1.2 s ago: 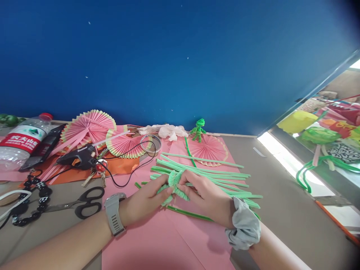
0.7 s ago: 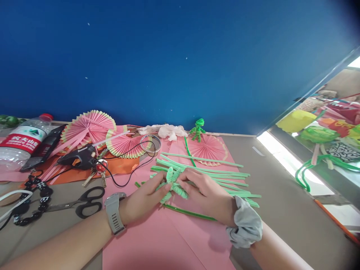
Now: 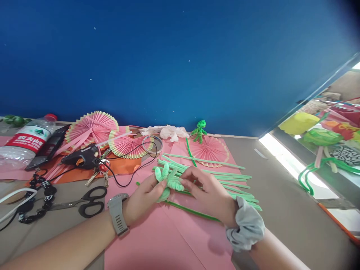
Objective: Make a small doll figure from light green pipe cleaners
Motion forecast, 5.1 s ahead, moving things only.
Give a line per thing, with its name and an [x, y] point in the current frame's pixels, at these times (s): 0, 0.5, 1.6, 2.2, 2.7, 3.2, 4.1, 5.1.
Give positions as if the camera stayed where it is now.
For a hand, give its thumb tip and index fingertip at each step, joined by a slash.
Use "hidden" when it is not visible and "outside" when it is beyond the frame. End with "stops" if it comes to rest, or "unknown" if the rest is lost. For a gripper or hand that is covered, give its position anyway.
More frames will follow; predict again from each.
light green pipe cleaner doll: [168, 182] [181, 213] [170, 194] [179, 205] [173, 195] [168, 190] [164, 187] [166, 187]
left hand: [169, 181]/[175, 185] [183, 215]/[181, 230] [176, 188]/[175, 204] [182, 205]/[182, 216] [177, 191]/[176, 207] unknown
right hand: [182, 181]/[182, 184] [185, 202]/[185, 206] [182, 187]/[181, 192] [194, 192]/[203, 205] [186, 185]/[187, 191] [182, 191]/[178, 195] [179, 191]/[170, 187] [182, 186]/[184, 186]

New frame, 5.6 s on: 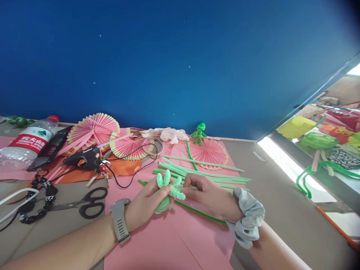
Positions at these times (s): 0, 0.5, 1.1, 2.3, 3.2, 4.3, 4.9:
light green pipe cleaner doll: [168, 191] [173, 201] [168, 198] [173, 187] [178, 205] [173, 195] [173, 197]
left hand: [172, 184]/[174, 188] [182, 199]/[182, 195] [176, 190]/[176, 203] [175, 187]/[179, 192] [179, 201]/[182, 216] [176, 194]/[179, 201] [176, 195]/[178, 204]
right hand: [181, 187]/[189, 193] [183, 185]/[186, 196] [187, 192]/[182, 199] [185, 180]/[194, 192] [190, 205]/[190, 214] [183, 192]/[183, 198] [185, 195]/[184, 201]

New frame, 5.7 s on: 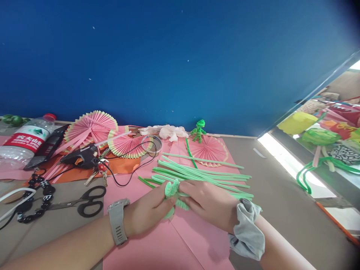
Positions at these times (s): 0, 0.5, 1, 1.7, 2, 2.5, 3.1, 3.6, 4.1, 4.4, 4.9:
light green pipe cleaner doll: [173, 197] [174, 200] [170, 194] [159, 188] [161, 191] [172, 204] [163, 192] [164, 198] [171, 204] [165, 198] [164, 197]
left hand: [175, 197]/[180, 203] [172, 200]/[177, 206] [172, 190]/[181, 191] [163, 178]/[165, 195] [165, 181]/[166, 200] [177, 200]/[183, 204] [170, 181]/[170, 194] [172, 187]/[170, 207] [180, 197]/[179, 206] [175, 190]/[174, 202] [176, 187]/[176, 199]
right hand: [184, 195]/[185, 199] [183, 197]/[184, 202] [183, 190]/[181, 189] [180, 192]/[171, 188] [177, 190]/[179, 197] [187, 190]/[185, 194] [184, 190]/[179, 196] [183, 189]/[181, 195] [187, 187]/[188, 194] [185, 188]/[182, 195] [182, 188]/[179, 188]

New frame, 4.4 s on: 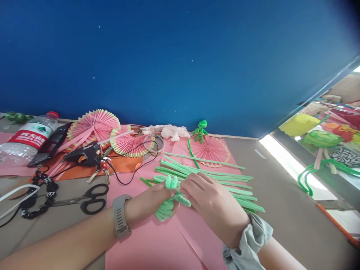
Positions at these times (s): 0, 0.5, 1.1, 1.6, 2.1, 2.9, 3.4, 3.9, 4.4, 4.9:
light green pipe cleaner doll: [169, 197] [167, 196] [174, 197] [176, 198] [171, 190] [173, 216] [168, 189] [165, 195] [170, 210] [168, 187]
left hand: [179, 189]/[177, 201] [179, 186]/[179, 199] [183, 191]/[184, 207] [183, 195]/[181, 207] [178, 184]/[179, 192] [185, 218]/[175, 229] [175, 181]/[175, 195] [173, 185]/[171, 208] [180, 210]/[172, 218] [174, 178]/[175, 191]
right hand: [189, 188]/[185, 195] [186, 187]/[182, 187] [194, 187]/[188, 186] [194, 186]/[189, 191] [188, 184]/[185, 188] [186, 204]/[190, 208] [191, 182]/[187, 185] [187, 194]/[188, 200] [190, 199]/[188, 204] [191, 184]/[184, 180]

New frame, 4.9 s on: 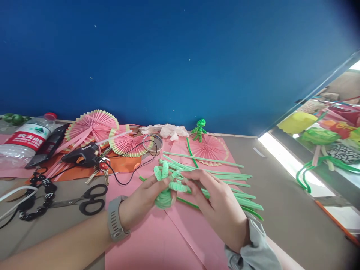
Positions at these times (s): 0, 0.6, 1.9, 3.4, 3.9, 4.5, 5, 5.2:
light green pipe cleaner doll: [166, 187] [165, 192] [166, 210] [170, 219] [166, 192] [170, 196] [178, 213] [175, 208]
left hand: [172, 178]/[173, 191] [170, 177]/[173, 186] [177, 200]/[175, 211] [181, 219]/[171, 231] [175, 181]/[179, 186] [179, 186]/[183, 188] [187, 208]/[186, 215] [187, 205]/[181, 215]
right hand: [189, 183]/[182, 179] [183, 183]/[184, 187] [187, 201]/[190, 205] [186, 203]/[189, 211] [185, 190]/[188, 198] [190, 180]/[195, 189] [188, 200]/[198, 208] [185, 190]/[191, 200]

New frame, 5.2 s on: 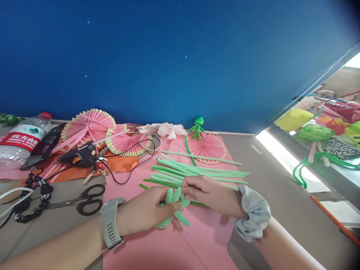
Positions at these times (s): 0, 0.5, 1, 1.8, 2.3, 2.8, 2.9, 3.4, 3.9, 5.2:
light green pipe cleaner doll: [173, 206] [166, 187] [173, 212] [169, 193] [172, 206] [165, 191] [165, 191] [164, 187] [174, 211] [178, 208]
left hand: [184, 203]/[179, 212] [171, 176]/[176, 182] [184, 211]/[174, 216] [174, 187]/[176, 194] [179, 200]/[169, 209] [172, 178]/[174, 187] [173, 178]/[172, 188] [171, 174]/[176, 178] [186, 208]/[181, 209] [180, 208]/[174, 215]
right hand: [183, 188]/[189, 198] [188, 185]/[178, 186] [187, 197]/[191, 205] [185, 190]/[189, 197] [186, 190]/[187, 197] [188, 188]/[182, 195] [188, 187]/[179, 195] [183, 187]/[176, 186] [186, 201]/[189, 209] [190, 194]/[197, 203]

